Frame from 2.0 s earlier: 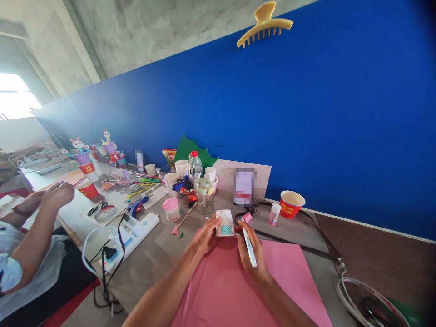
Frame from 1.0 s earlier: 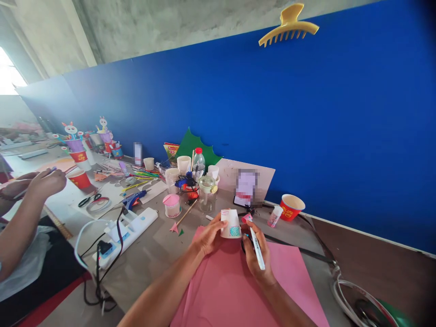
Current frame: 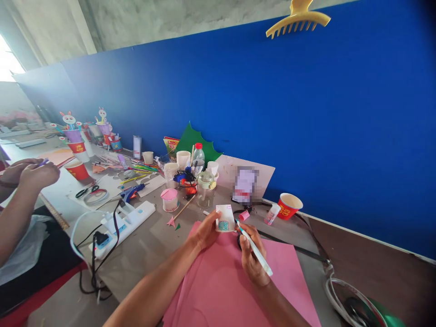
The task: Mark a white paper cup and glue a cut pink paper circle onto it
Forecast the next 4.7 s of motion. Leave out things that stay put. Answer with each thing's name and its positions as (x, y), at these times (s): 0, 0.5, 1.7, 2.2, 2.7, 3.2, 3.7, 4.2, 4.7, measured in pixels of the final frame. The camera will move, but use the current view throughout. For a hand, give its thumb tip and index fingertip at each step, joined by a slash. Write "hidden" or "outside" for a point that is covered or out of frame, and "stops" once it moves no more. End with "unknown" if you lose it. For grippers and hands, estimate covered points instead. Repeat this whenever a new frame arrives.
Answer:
white marker pen: (255, 250) (257, 251) (256, 250) (258, 249) (257, 249) (261, 246) (260, 246) (261, 245) (264, 242)
right hand: (245, 236)/(239, 227) (242, 236)/(238, 235) (241, 235)/(236, 237) (243, 235)/(238, 237) (241, 235)/(236, 239) (245, 231)/(241, 235) (243, 232)/(239, 237) (245, 231)/(241, 236) (249, 229)/(244, 234)

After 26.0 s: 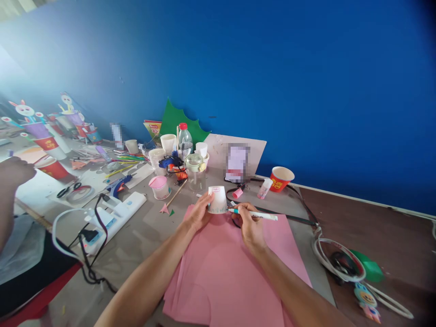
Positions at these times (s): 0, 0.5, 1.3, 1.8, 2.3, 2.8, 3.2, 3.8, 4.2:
right hand: (239, 206)/(237, 211) (240, 204)/(240, 209) (241, 203)/(239, 208) (235, 209)/(232, 212) (233, 208)/(229, 212) (232, 209)/(228, 212) (233, 208)/(230, 212) (232, 210)/(230, 214) (232, 211)/(229, 216)

